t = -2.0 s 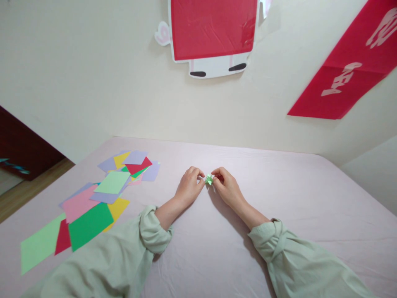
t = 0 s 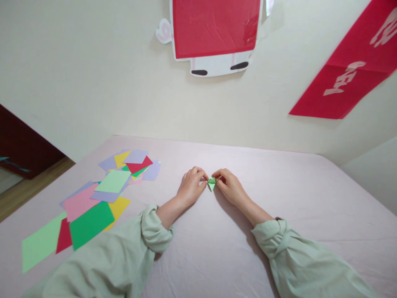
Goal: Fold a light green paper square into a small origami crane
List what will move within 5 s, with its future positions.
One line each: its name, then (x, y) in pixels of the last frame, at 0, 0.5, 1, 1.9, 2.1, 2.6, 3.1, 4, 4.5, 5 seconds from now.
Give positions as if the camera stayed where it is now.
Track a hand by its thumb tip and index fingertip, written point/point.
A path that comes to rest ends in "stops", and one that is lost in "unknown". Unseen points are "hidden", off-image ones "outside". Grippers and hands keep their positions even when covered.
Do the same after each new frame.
left hand: (206, 182)/(208, 181) (202, 181)/(207, 180) (202, 181)/(206, 181) (202, 181)/(207, 181) (202, 181)/(207, 180) (208, 187)/(213, 175) (210, 185)/(213, 179) (207, 185)/(209, 182) (204, 182)/(208, 181) (199, 180)/(205, 182)
right hand: (219, 181)/(213, 179) (217, 182)/(211, 176) (214, 184)/(212, 181) (212, 188)/(210, 184) (213, 186)/(210, 178) (218, 186)/(217, 181) (213, 185)/(215, 182) (216, 184)/(215, 183) (217, 186)/(215, 183) (219, 183)/(217, 181)

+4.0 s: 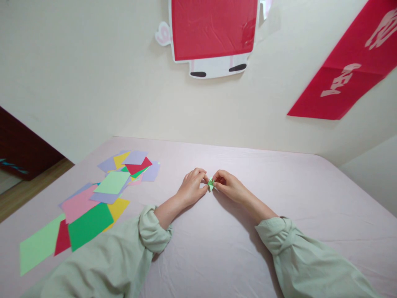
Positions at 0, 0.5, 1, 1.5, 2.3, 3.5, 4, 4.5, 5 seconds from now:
light green origami crane: (210, 185) (210, 184) (210, 183) (210, 182) (211, 185) (212, 185) (212, 184) (211, 184) (225, 176)
left hand: (206, 186)/(208, 183) (204, 183)/(207, 182) (198, 180)/(204, 183) (211, 188)/(206, 184) (205, 183)/(205, 181) (205, 186)/(206, 187) (204, 187)/(207, 185) (193, 176)/(196, 175) (194, 174)/(197, 174)
right hand: (215, 185)/(214, 183) (216, 186)/(214, 183) (218, 184)/(216, 181) (221, 182)/(217, 181) (219, 186)/(214, 182) (219, 186)/(216, 186) (223, 182)/(219, 180) (213, 186)/(218, 186) (228, 174)/(228, 175)

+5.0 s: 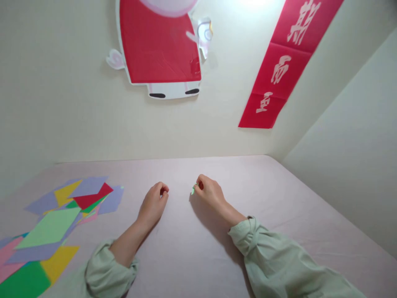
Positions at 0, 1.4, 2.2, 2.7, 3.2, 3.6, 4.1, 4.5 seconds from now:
light green origami crane: (194, 190) (259, 171) (248, 159) stops
left hand: (164, 193)/(167, 192) (166, 192)/(168, 191) (168, 191)/(170, 191) (168, 191)/(171, 192) (167, 193)/(172, 193) (164, 195)/(169, 194) (120, 189)/(108, 180) (92, 195)/(87, 194)
right hand: (198, 187)/(197, 187) (262, 172)/(262, 173) (252, 159)/(251, 160) (251, 162)/(251, 162) (244, 163)/(244, 164) (177, 202)/(179, 207) (175, 210)/(175, 216) (174, 211)/(175, 217)

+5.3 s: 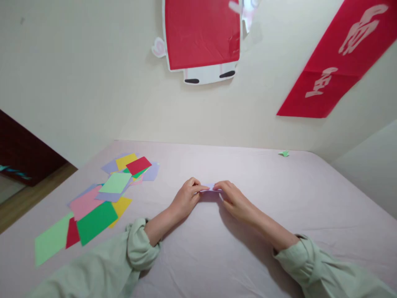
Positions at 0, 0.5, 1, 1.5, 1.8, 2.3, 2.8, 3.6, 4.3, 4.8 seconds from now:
small lavender paper sheet: (210, 189) (207, 199) (207, 198) (208, 198) (208, 197) (208, 198) (207, 198) (207, 196) (208, 196) (211, 198)
left hand: (201, 192)/(211, 191) (200, 204)/(203, 206) (199, 197)/(197, 201) (198, 196)/(197, 199) (198, 195)/(197, 200) (199, 196)/(199, 195) (204, 200)/(203, 194) (213, 224)/(215, 205) (209, 216)/(214, 204) (206, 206)/(211, 201)
right hand: (228, 201)/(214, 191) (217, 207)/(213, 208) (215, 198)/(220, 203) (215, 197)/(220, 202) (216, 197)/(220, 201) (216, 196)/(220, 201) (216, 197)/(219, 199) (217, 196)/(219, 199) (218, 194)/(218, 196) (222, 201)/(215, 199)

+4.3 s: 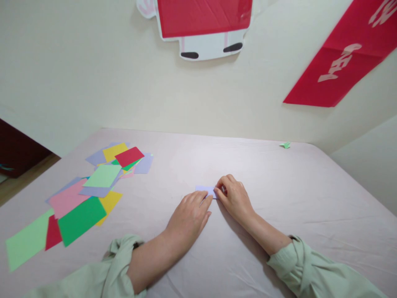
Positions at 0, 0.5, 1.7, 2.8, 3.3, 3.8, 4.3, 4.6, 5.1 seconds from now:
small lavender paper sheet: (207, 190) (210, 192) (215, 180) (219, 184) (219, 185) (219, 184) (218, 188) (217, 195) (218, 195)
left hand: (207, 211)/(213, 198) (205, 200)/(210, 195) (216, 179)/(217, 182) (217, 179)/(220, 185) (218, 179)/(219, 187) (217, 178)/(218, 187) stops
right hand: (217, 188)/(217, 190) (222, 196)/(214, 194) (223, 181)/(223, 186) (225, 177)/(225, 183) (225, 177)/(225, 184) (226, 177)/(224, 183) (222, 181)/(224, 187) (217, 186)/(222, 192) (218, 186)/(221, 192)

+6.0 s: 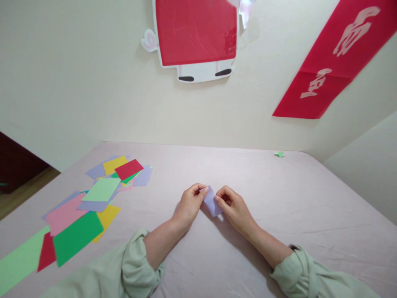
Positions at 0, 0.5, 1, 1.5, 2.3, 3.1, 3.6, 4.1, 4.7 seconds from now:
small lavender paper sheet: (212, 201) (212, 202) (215, 197) (215, 197) (220, 204) (225, 194) (215, 191) (209, 194) (213, 191)
left hand: (210, 189)/(210, 193) (211, 189)/(210, 194) (216, 193)/(211, 197) (212, 189)/(209, 197) (216, 196)/(210, 202) (219, 206)/(215, 209) (208, 190)/(205, 193) (208, 194)/(208, 196) (208, 193)/(208, 197)
right hand: (216, 197)/(218, 202) (215, 197)/(216, 198) (218, 191)/(220, 199) (218, 192)/(220, 198) (216, 193)/(222, 198) (227, 184)/(231, 191) (222, 187)/(224, 191) (215, 193)/(211, 194) (222, 188)/(220, 189)

